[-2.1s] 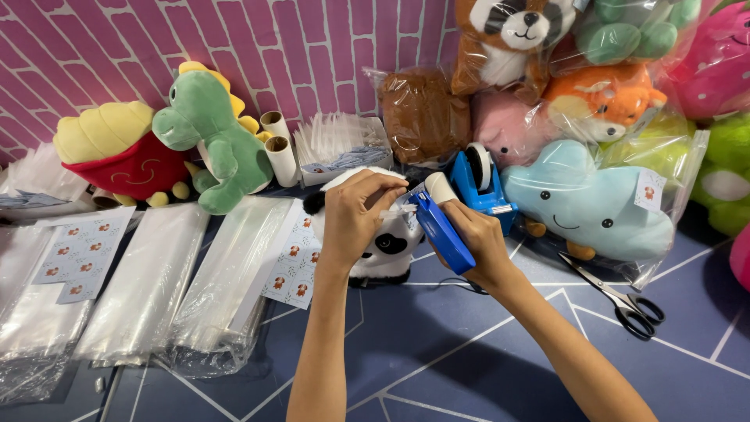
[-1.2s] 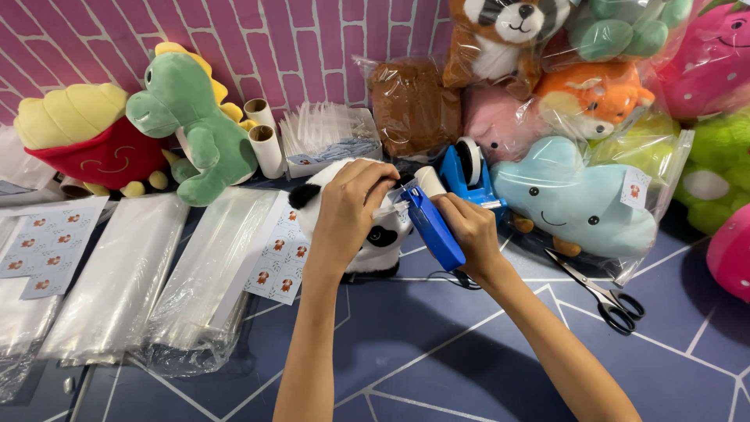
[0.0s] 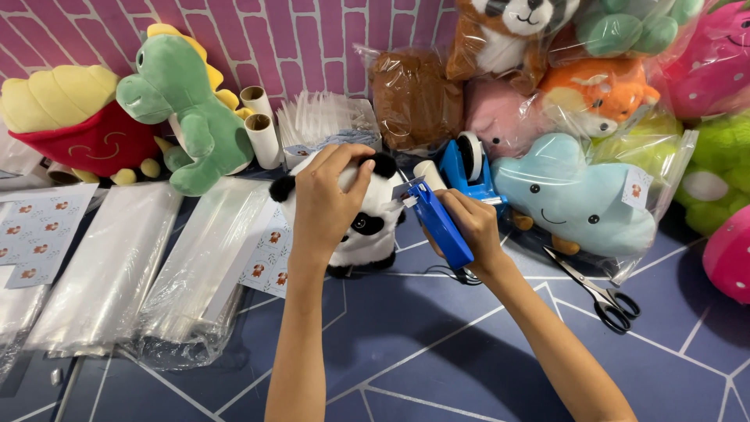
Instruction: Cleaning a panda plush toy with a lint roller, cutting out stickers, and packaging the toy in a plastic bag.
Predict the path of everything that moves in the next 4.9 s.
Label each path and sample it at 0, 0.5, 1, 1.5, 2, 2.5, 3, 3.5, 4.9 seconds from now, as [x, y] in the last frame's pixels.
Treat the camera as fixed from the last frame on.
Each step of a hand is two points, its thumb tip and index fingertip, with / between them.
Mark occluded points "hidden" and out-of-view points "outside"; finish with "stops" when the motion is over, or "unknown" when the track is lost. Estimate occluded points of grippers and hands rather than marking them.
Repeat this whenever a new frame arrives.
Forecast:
small light blue printed tag: [401, 197] [390, 208] stops
left hand: [372, 161]/[374, 158] [387, 168]/[385, 163] [393, 169]/[391, 168] [391, 166]/[388, 167] [397, 168]/[396, 171] [393, 164]/[392, 163] [400, 166]/[398, 168] [403, 169]/[405, 170] [387, 171]/[389, 166]

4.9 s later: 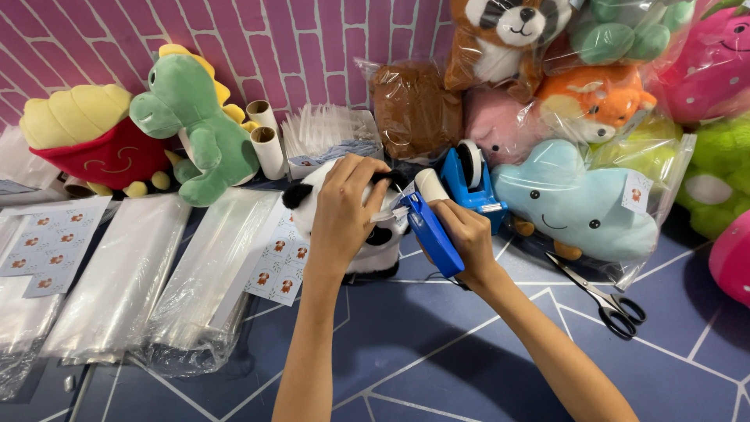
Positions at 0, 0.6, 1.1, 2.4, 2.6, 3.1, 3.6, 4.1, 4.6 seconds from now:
left hand: [384, 181]/[386, 176] [389, 182]/[391, 177] [393, 178]/[398, 178] [385, 175]/[386, 168] [390, 180]/[392, 173] [399, 182]/[404, 181] [388, 185]/[389, 167] [388, 180]/[390, 173] [383, 184]/[386, 174]

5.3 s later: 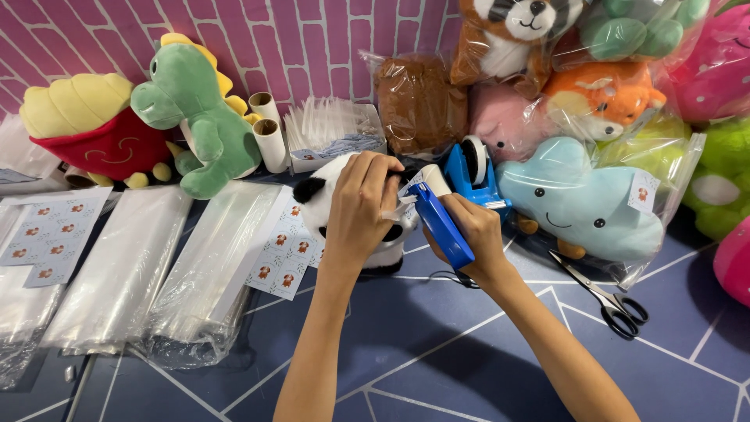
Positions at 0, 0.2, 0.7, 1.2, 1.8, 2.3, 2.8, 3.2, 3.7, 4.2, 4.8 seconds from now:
black and white panda plush: [360, 217] [362, 215] [366, 214] [365, 216] [362, 218] [372, 221] [374, 222] stops
blue tagging gun: [442, 226] [441, 224] [442, 221] [444, 218] [471, 203] [473, 216] [456, 225] [452, 226] [449, 229] [445, 227] [440, 231]
small light blue printed tag: [400, 212] [398, 208] [402, 205] [402, 201] [424, 188] [425, 203] [406, 206] [404, 207] [402, 208] [396, 209] [400, 198]
left hand: [392, 172]/[398, 176] [396, 170]/[402, 175] [402, 169]/[409, 171] [405, 172]/[410, 169] [366, 188]/[363, 172] [390, 197]/[387, 175] [396, 201]/[387, 176] [388, 201]/[384, 186] stops
right hand: [428, 220]/[435, 208] [425, 221]/[434, 207] [427, 221]/[438, 207] [428, 217]/[438, 205] [441, 210]/[440, 218] [442, 219]/[446, 228] [436, 223]/[441, 217] [440, 234]/[442, 215] [437, 236]/[439, 213] [433, 235]/[436, 211] [430, 232]/[433, 207]

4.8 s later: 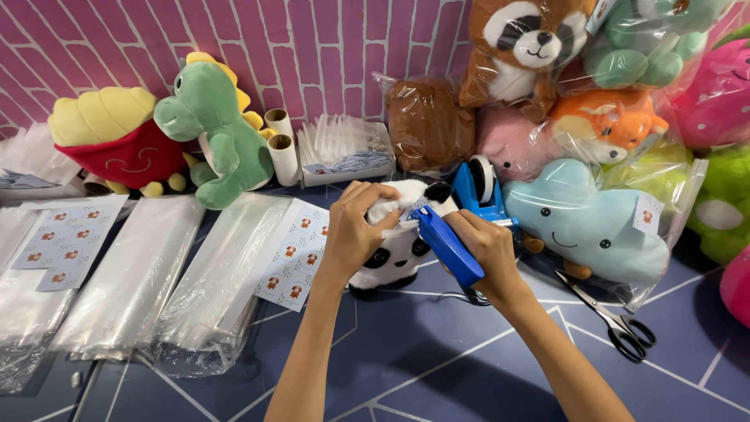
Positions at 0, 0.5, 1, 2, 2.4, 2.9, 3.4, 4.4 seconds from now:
blue tagging gun: [449, 246] [442, 248] [445, 243] [448, 248] [450, 247] [451, 248] [451, 245] [480, 244]
left hand: [400, 210]/[396, 203] [401, 215]/[401, 208] [404, 220]/[412, 210] [408, 222]/[418, 212] [411, 221]/[420, 211] [413, 221]/[416, 214] [406, 216]/[406, 211] [366, 201]/[367, 196]
right hand: [439, 247]/[442, 223] [432, 240]/[441, 229] [438, 239]/[447, 225] [445, 229]/[452, 237] [446, 228]/[454, 235] [444, 229]/[452, 236] [441, 232]/[447, 231] [470, 251]/[469, 227]

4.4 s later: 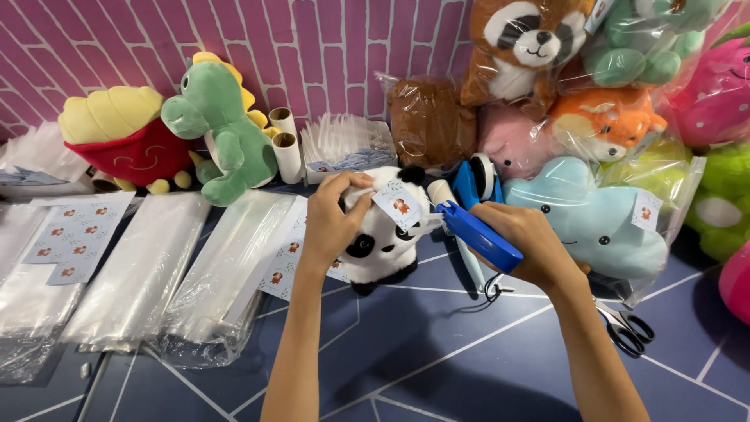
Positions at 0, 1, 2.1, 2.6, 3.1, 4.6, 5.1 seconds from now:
blue tagging gun: [479, 237] [541, 280] [552, 301] stops
small light blue printed tag: [400, 205] [411, 209] [406, 217] [403, 219] [396, 218] [391, 217] [403, 221]
left hand: [368, 196]/[369, 191] [396, 200]/[387, 183] [400, 206]/[395, 192] [400, 202]/[390, 187] [393, 200]/[381, 200] [394, 222]/[382, 197] [378, 210]/[368, 176]
right hand: [470, 246]/[469, 221] [532, 293]/[547, 269] [398, 237]/[416, 160] [393, 241]/[398, 175] [387, 237]/[387, 182] [398, 225]/[392, 183] [416, 209]/[402, 181]

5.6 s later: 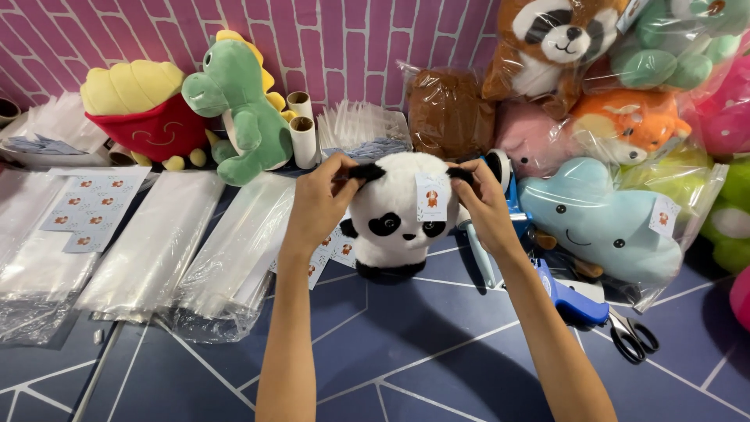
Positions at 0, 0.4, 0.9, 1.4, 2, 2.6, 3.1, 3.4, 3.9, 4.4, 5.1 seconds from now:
black and white panda plush: [398, 215] [422, 199] [427, 196] [410, 177] [406, 155] [404, 144] stops
small light blue printed tag: [431, 197] [451, 183] [458, 177] [442, 184] [429, 123] [428, 110] [435, 117] stops
left hand: [362, 181]/[364, 173] [381, 171]/[382, 164] [401, 225]/[391, 201] [369, 196]/[369, 187] [376, 203]/[372, 185] [385, 210]/[383, 183] [360, 203]/[359, 198] [357, 204]/[357, 193] [208, 256]/[206, 246] [224, 261]/[222, 257] [259, 301]/[249, 252]
right hand: [458, 179]/[455, 176] [482, 170]/[480, 161] [471, 163]/[464, 175] [459, 179]/[462, 160] [401, 221]/[422, 179] [396, 224]/[416, 185] [404, 223]/[428, 182] [402, 225]/[426, 184] [300, 317]/[282, 286] [270, 320]/[273, 295] [289, 291]/[296, 292]

